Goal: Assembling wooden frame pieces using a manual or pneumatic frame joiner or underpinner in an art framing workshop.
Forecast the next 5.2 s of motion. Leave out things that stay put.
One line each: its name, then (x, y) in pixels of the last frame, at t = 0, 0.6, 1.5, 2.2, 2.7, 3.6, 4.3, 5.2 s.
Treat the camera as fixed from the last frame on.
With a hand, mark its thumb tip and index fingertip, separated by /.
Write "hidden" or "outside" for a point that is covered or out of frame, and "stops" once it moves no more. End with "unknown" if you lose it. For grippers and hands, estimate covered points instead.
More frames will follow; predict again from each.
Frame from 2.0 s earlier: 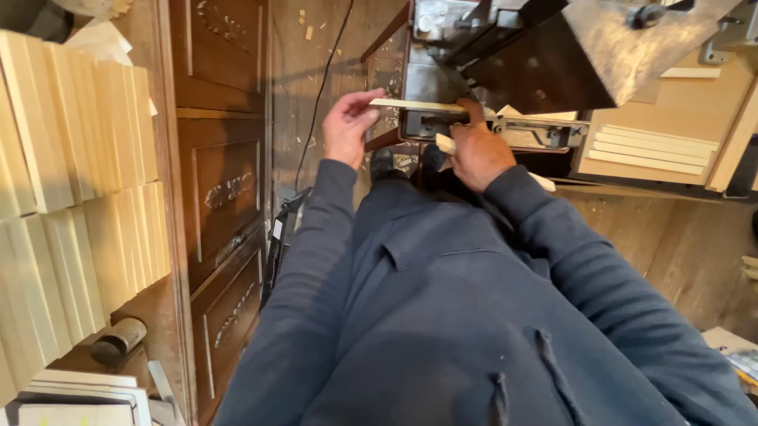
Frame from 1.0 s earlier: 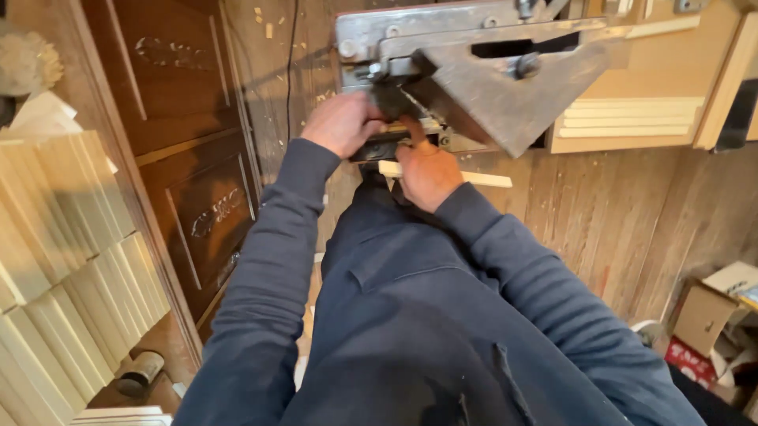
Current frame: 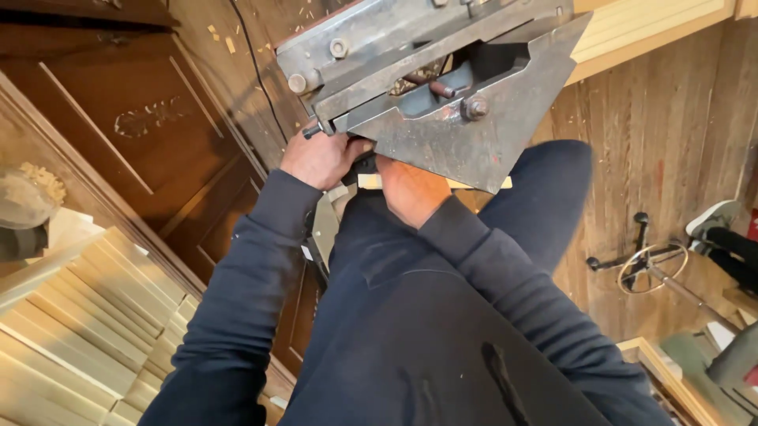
short flat pale wooden strip: hidden hidden (369, 144) (365, 144) (356, 149) stops
left hand: (367, 146)/(360, 133) (364, 147)/(358, 137) (330, 160)/(322, 163) (311, 164)/(322, 162) (304, 167)/(313, 163) (309, 168)/(313, 167) stops
right hand: (383, 169)/(382, 151) (385, 173)/(383, 163) (391, 181)/(388, 169) stops

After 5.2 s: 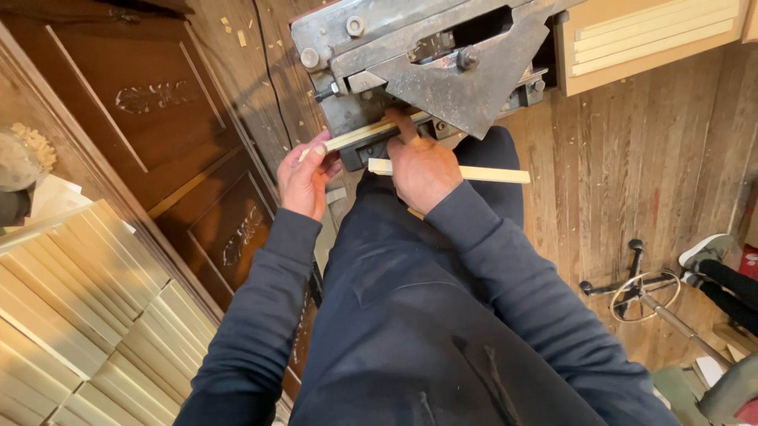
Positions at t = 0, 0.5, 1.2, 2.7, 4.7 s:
short flat pale wooden strip: (362, 133) (363, 134) (364, 131) (324, 218) (539, 162)
short pale wooden frame strip: (449, 172) (450, 171) (450, 171) (451, 210) hidden
left hand: (316, 148)/(321, 149) (316, 148)/(319, 149) (317, 148)/(321, 147) (329, 259)/(355, 241) (526, 197)/(523, 183)
right hand: (400, 169)/(398, 159) (403, 168)/(399, 155) (400, 166)/(399, 157) (411, 230)/(386, 225) unknown

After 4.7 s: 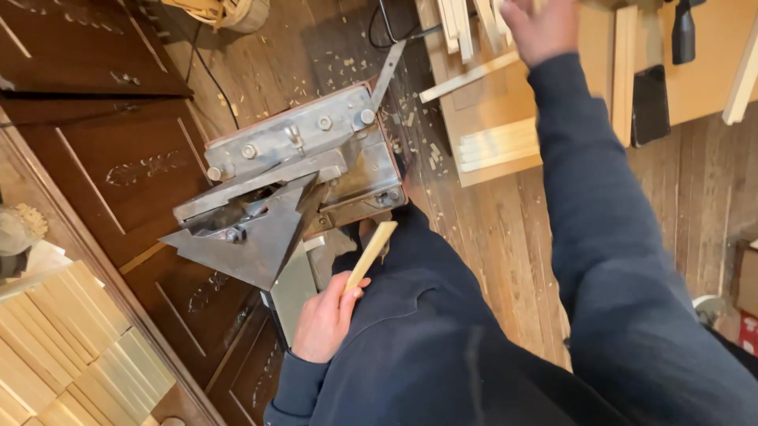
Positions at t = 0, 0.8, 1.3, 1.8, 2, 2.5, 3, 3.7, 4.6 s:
short flat pale wooden strip: (368, 259) (383, 272) (311, 288) (350, 348) (385, 311) (403, 191) (417, 164) (393, 158) (418, 175)
short pale wooden frame strip: hidden (434, 272) (390, 332) (347, 332) (371, 292) (385, 184) (401, 170) (408, 170) (389, 174)
left hand: (353, 289)/(355, 275) (380, 295)/(381, 281) (333, 323)/(332, 314) (313, 341)/(317, 333) (342, 302)/(342, 300) (356, 202)/(355, 192) (385, 192)/(386, 192) (354, 181)/(354, 179) (377, 185)/(380, 188)

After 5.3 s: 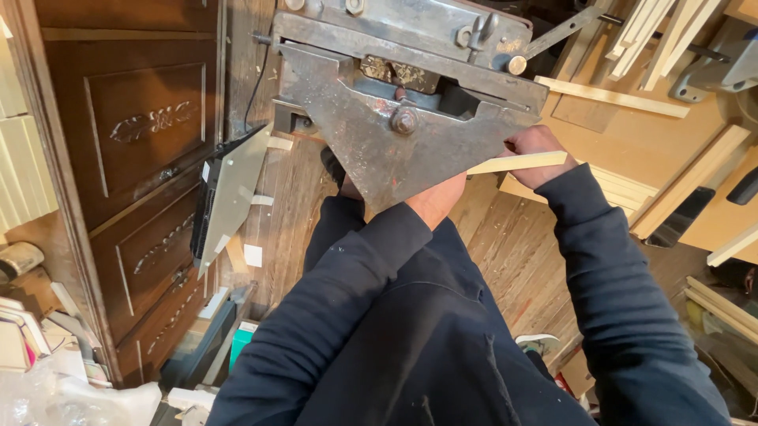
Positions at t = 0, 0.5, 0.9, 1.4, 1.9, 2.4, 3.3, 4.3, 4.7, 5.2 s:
short flat pale wooden strip: (507, 163) (506, 163) (514, 155) (521, 156) (502, 168) (506, 162) (489, 160) stops
left hand: (457, 159)/(456, 156) (455, 159)/(454, 149) (453, 164)/(452, 152) (447, 170)/(448, 149) (449, 167)/(446, 143) (419, 145)/(430, 125) (442, 151)/(444, 142) (433, 153)/(437, 147) stops
right hand: (499, 153)/(510, 156) (495, 151)/(487, 128) (490, 150)/(486, 130) (494, 151)/(492, 132) (505, 165)/(503, 158) (492, 164)/(490, 160) (495, 156)/(494, 155) (477, 143)/(485, 159) stops

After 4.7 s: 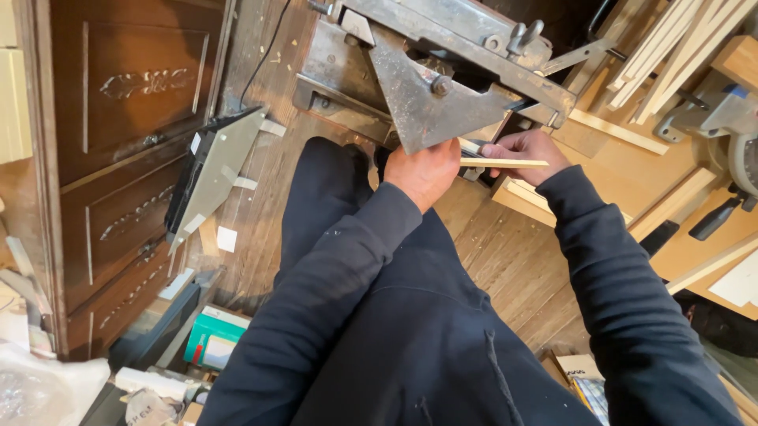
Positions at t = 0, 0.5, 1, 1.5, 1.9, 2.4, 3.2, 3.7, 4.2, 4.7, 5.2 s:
short flat pale wooden strip: (494, 162) (494, 166) (494, 164) (500, 170) (505, 171) (506, 214) (470, 225) (466, 233) (490, 280) (517, 182) (506, 168)
short pale wooden frame strip: (470, 147) (471, 150) (470, 148) (570, 201) (566, 213) (554, 204) (716, 171) (652, 226) (619, 242) (550, 161) (542, 150)
longer tan wooden frame moulding: (669, 205) (669, 205) (669, 205) (669, 205) (669, 205) (669, 205) (669, 205) (669, 212) (580, 196) (506, 162) (529, 163)
left hand: (446, 155)/(444, 151) (448, 156)/(445, 152) (445, 156)/(444, 147) (453, 153)/(451, 148) (455, 158)/(458, 149) (462, 190)/(463, 189) (434, 222)/(443, 217) (429, 235)/(435, 225) (454, 251)/(471, 243) (470, 173)/(485, 150) (468, 161)/(472, 151)
right hand: (486, 150)/(490, 168) (485, 151)/(491, 171) (486, 150)/(491, 171) (591, 203)/(576, 223) (588, 218)/(563, 238) (578, 210)/(550, 228) (654, 179)/(634, 186) (614, 242)/(629, 257) (593, 254)/(601, 240) (555, 195)/(547, 179) (558, 152)/(564, 164)

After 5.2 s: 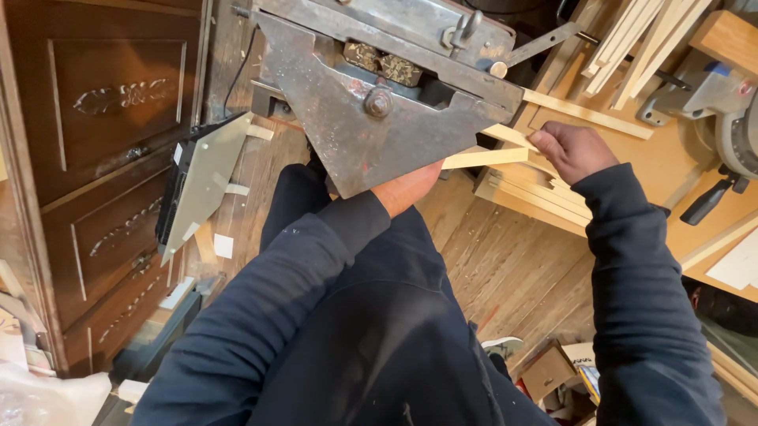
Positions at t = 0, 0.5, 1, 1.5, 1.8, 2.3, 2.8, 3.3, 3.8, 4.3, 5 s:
short flat pale wooden strip: (476, 159) (477, 173) (481, 168) (487, 163) (492, 155) (521, 131) (518, 129) (518, 138) (519, 139) (518, 138) (479, 149)
short pale wooden frame strip: (515, 137) (490, 145) (505, 146) hidden hidden hidden hidden hidden hidden hidden hidden
longer tan wooden frame moulding: (503, 151) (489, 158) (493, 155) (508, 154) (510, 164) (496, 157) (492, 157) stops
left hand: (437, 154)/(441, 144) (440, 159)/(451, 136) (441, 166)/(451, 142) (428, 153)/(433, 131) (445, 158)/(447, 132) (438, 160)/(437, 130) (440, 154)/(436, 123) (434, 161)/(440, 134) (443, 156)/(445, 127) (422, 153)/(431, 127) (450, 152)/(455, 142)
right hand: (531, 138)/(539, 150) (499, 132)/(505, 138) (518, 142)/(510, 144) (532, 164)/(518, 156) (526, 157)/(519, 155) (516, 149)/(511, 150) (515, 148)/(512, 150) (513, 150)/(511, 152) (512, 152)/(513, 154) (513, 152)/(516, 155) (511, 150)/(506, 150)

